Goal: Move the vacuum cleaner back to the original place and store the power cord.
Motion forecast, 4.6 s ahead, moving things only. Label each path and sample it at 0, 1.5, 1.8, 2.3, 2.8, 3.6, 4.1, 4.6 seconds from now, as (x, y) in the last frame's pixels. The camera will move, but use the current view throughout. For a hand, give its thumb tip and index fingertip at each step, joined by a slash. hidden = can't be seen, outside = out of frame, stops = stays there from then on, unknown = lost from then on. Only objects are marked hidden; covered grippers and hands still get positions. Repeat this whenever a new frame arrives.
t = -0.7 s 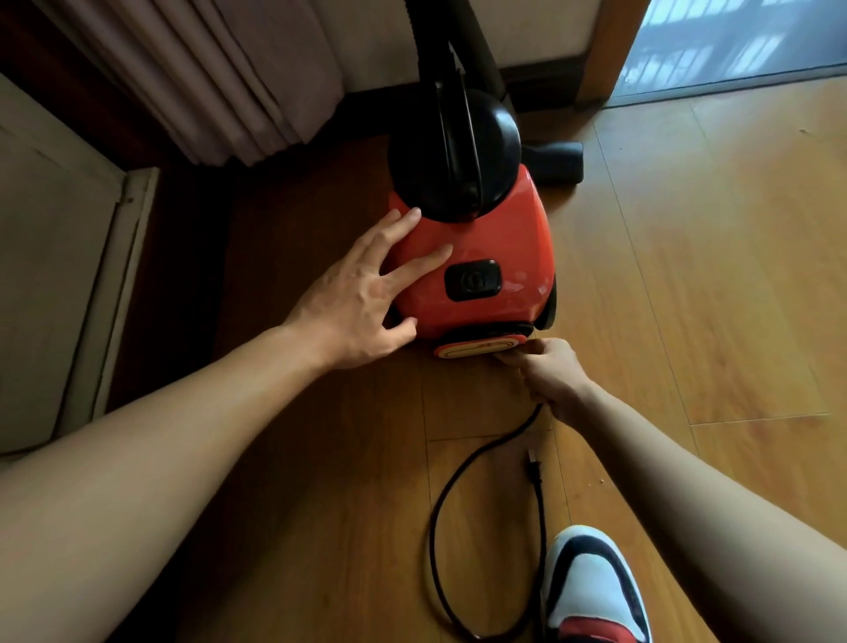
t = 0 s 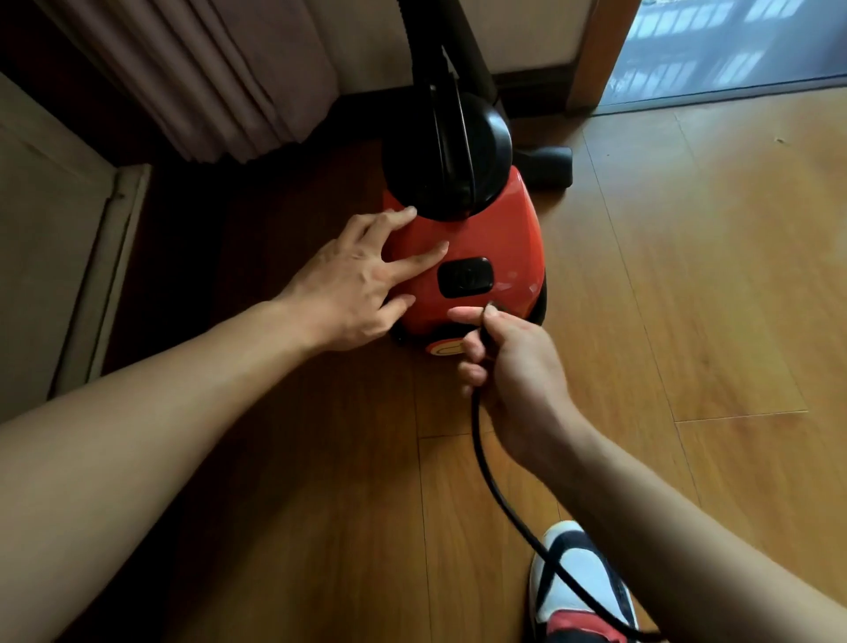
black power cord with plug: (496, 491) (659, 364) (537, 330) (580, 410) (425, 428) (476, 329) stops
left hand: (416, 298)/(441, 241) (412, 316)/(440, 243) (416, 319)/(443, 243) (418, 323)/(443, 241) (413, 309)/(443, 239) (414, 345)/(436, 240) (416, 340)/(435, 237) (415, 334)/(436, 236)
right hand: (487, 317)/(447, 322) (514, 329)/(549, 363) (547, 329)/(536, 341) (562, 310)/(536, 316) (415, 330)/(387, 348) (450, 370)/(459, 390) (504, 342)/(518, 350) (510, 347)/(530, 328)

